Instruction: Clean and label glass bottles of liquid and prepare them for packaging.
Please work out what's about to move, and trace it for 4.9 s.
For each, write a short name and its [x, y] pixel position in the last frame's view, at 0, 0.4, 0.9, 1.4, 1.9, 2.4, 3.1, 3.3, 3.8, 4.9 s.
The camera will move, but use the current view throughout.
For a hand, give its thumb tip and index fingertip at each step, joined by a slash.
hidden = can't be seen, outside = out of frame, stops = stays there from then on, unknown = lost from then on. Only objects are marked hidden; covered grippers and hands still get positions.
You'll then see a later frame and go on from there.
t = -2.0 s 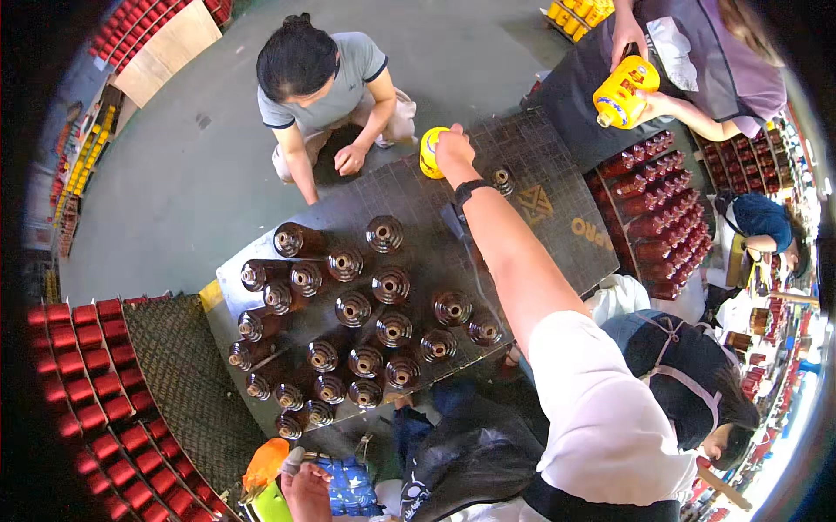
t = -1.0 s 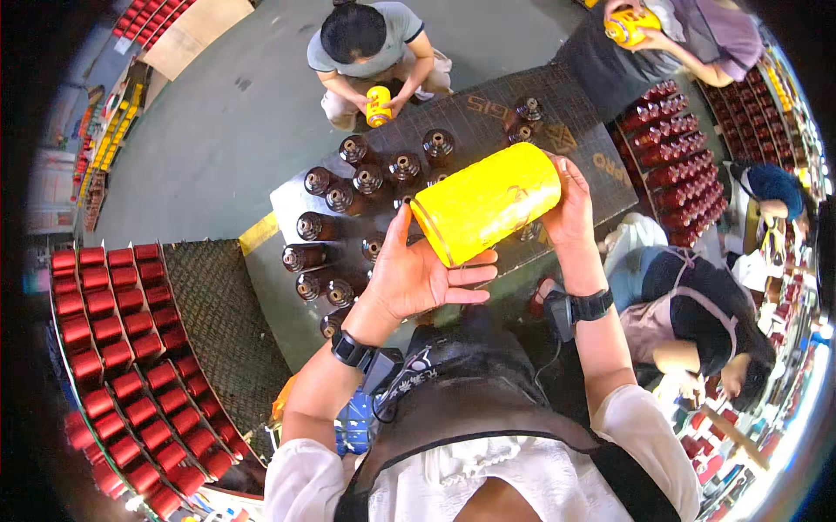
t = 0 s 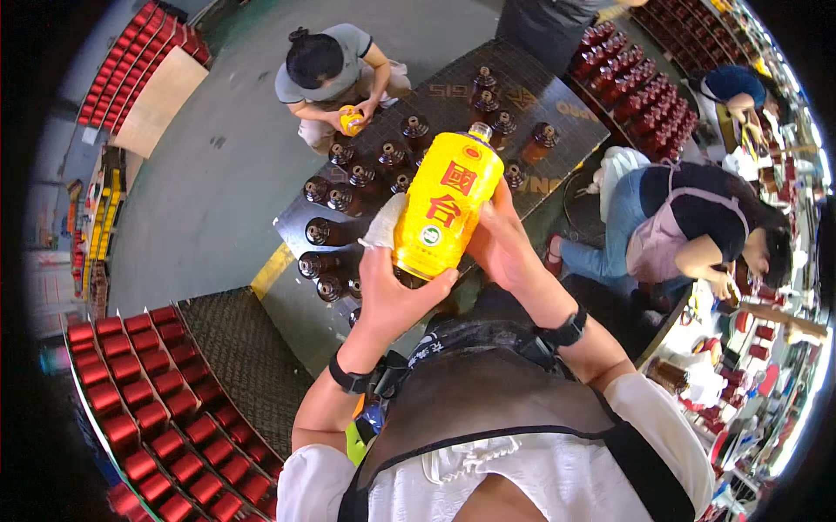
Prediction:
yellow bottle with red characters: [448, 204] [456, 232] [443, 238] [451, 239] [458, 241] [461, 246] [464, 254] stops
small white cloth: [383, 223] [387, 201] [388, 198] [392, 200] [399, 201] [402, 206] [407, 213] stops
left hand: [452, 275]/[402, 204] [434, 237]/[405, 184] [439, 234]/[411, 189] [437, 237]/[417, 194] [443, 232]/[425, 198] [450, 233]/[428, 202] [448, 246]/[431, 212] [450, 245]/[430, 210] [448, 241]/[429, 212] [444, 241]/[425, 214]
right hand: [482, 206]/[478, 161] [452, 248]/[487, 166] [436, 258]/[465, 172] [443, 258]/[467, 173] [451, 258]/[472, 178] [453, 260]/[473, 185] [458, 266]/[475, 193] [460, 262]/[474, 195] [460, 260]/[470, 199] [458, 262]/[469, 200]

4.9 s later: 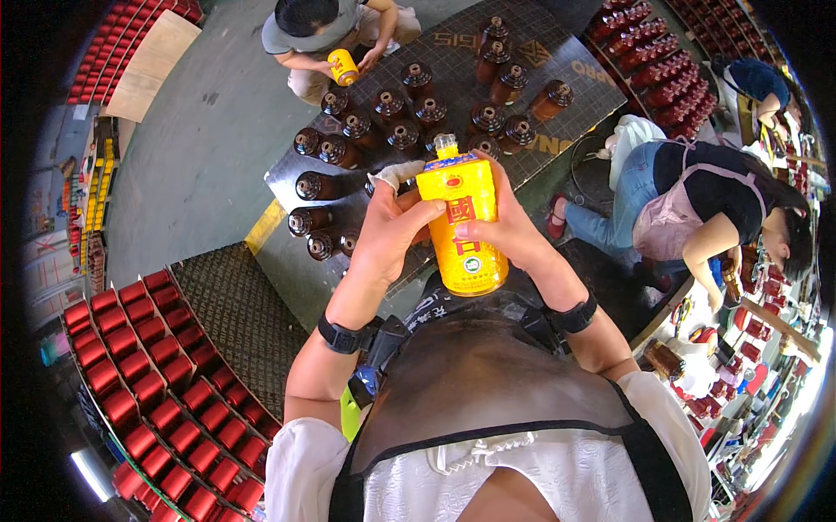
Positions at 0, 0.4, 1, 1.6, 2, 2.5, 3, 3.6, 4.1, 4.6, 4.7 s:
yellow bottle with red characters: [462, 222] [459, 220] [453, 225] [445, 227] [445, 228] [443, 228] [445, 233] [442, 239] stops
small white cloth: [397, 174] [394, 173] [393, 173] [386, 176] [387, 178] [383, 177] [387, 184] [387, 189] [388, 194] stops
left hand: [442, 204]/[421, 171] [445, 203]/[422, 171] [441, 201]/[419, 172] [440, 199]/[415, 171] [446, 206]/[416, 173] [437, 214]/[412, 175] [444, 218]/[415, 178] [437, 228]/[413, 185] stops
right hand: [458, 230]/[473, 156] [450, 232]/[471, 155] [458, 203]/[459, 171] [461, 196]/[455, 171] [465, 195]/[458, 165] [463, 200]/[458, 164] [460, 216]/[462, 166] [454, 223]/[459, 173] [452, 225]/[457, 177] [445, 231]/[453, 180] [446, 232]/[454, 180]

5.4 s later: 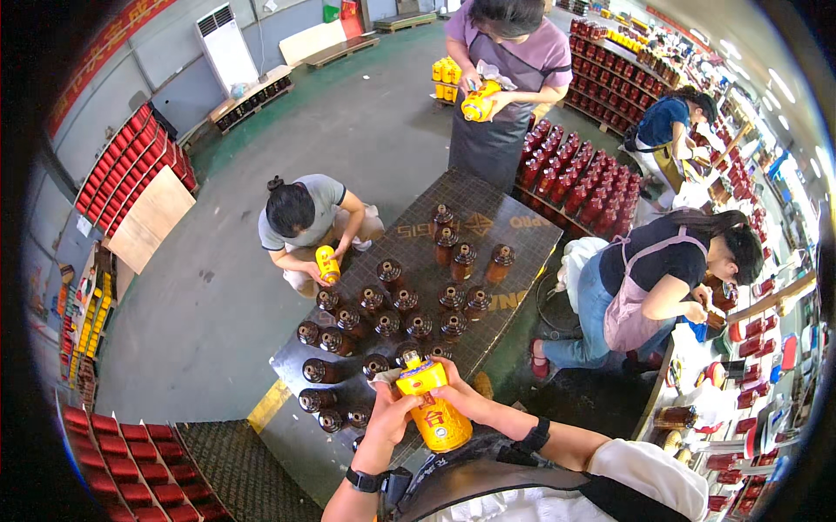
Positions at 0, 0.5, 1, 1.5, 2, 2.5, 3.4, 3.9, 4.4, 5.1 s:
yellow bottle with red characters: [432, 405] [427, 410] [435, 411] [480, 409] [542, 414] [578, 425] [535, 434] [534, 437] [528, 439] [521, 441]
small white cloth: [385, 377] [381, 381] [389, 383] [442, 374] [528, 367] [567, 380] [504, 393] [506, 394] [499, 396] [496, 397]
left hand: [420, 400]/[403, 373] [418, 401]/[399, 375] [426, 404]/[408, 378] [468, 400]/[458, 371] [538, 398]/[537, 369] [584, 416]/[580, 384] [536, 421]/[521, 392] [533, 423]/[522, 395] [525, 427]/[515, 399] [521, 428]/[512, 399]
right hand: [433, 391]/[431, 359] [428, 398]/[428, 363] [436, 399]/[437, 365] [487, 395]/[488, 365] [551, 397]/[554, 371] [586, 418]/[597, 389] [548, 422]/[549, 390] [550, 423]/[549, 394] [543, 424]/[541, 397] [540, 424]/[537, 398]

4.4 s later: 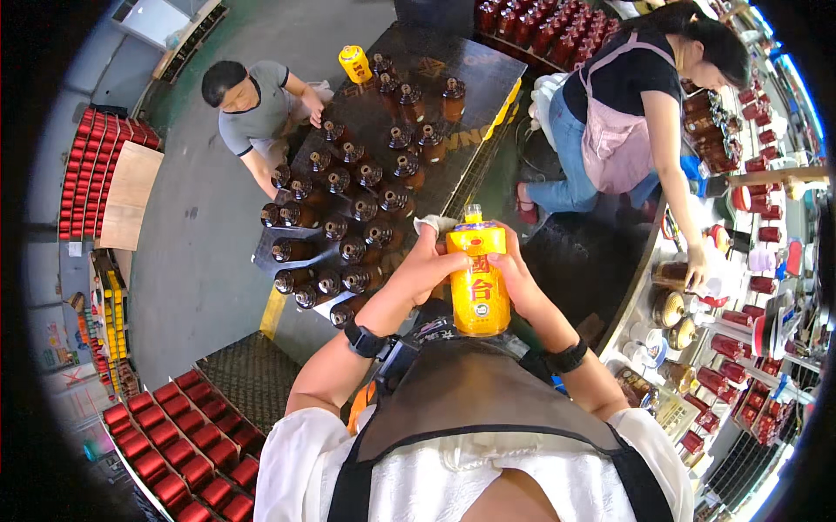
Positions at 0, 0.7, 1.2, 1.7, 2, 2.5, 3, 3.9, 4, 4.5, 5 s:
yellow bottle with red characters: [478, 277] [466, 278] [468, 276] [493, 290] [511, 299] [501, 297] [513, 296] [553, 304] [554, 303] [555, 303] [623, 280]
small white cloth: [432, 224] [423, 224] [427, 217] [476, 227] [507, 232] [484, 231] [493, 233] [534, 242] [537, 244] [535, 243] [546, 233]
left hand: [468, 261]/[457, 228] [457, 260]/[448, 226] [462, 262]/[454, 220] [488, 272]/[490, 231] [515, 284]/[522, 244] [504, 281]/[505, 241] [512, 279]/[511, 240] [551, 288]/[548, 252] [553, 289]/[552, 253] [557, 288]/[552, 250] [558, 273]/[550, 232]
right hand: [491, 257]/[490, 225] [484, 255]/[483, 225] [476, 271]/[492, 221] [484, 297]/[526, 242] [503, 303]/[552, 261] [497, 304]/[541, 253] [506, 304]/[547, 251] [553, 311]/[581, 259] [556, 310]/[583, 259] [558, 311]/[580, 256] [612, 285]/[652, 270]

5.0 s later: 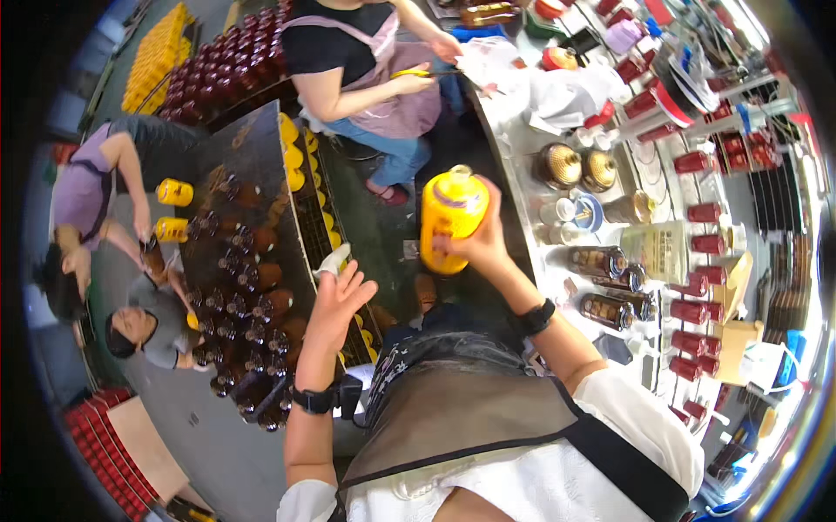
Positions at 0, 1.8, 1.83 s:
yellow bottle with red characters: [452, 219] [530, 140] [530, 140]
small white cloth: [333, 261] [286, 355] [286, 359]
left hand: [368, 285]/[344, 251] [304, 359]/[298, 346] [303, 363]/[297, 350]
right hand: [439, 239]/[475, 180] [448, 190]/[446, 188] [443, 192]/[440, 191]

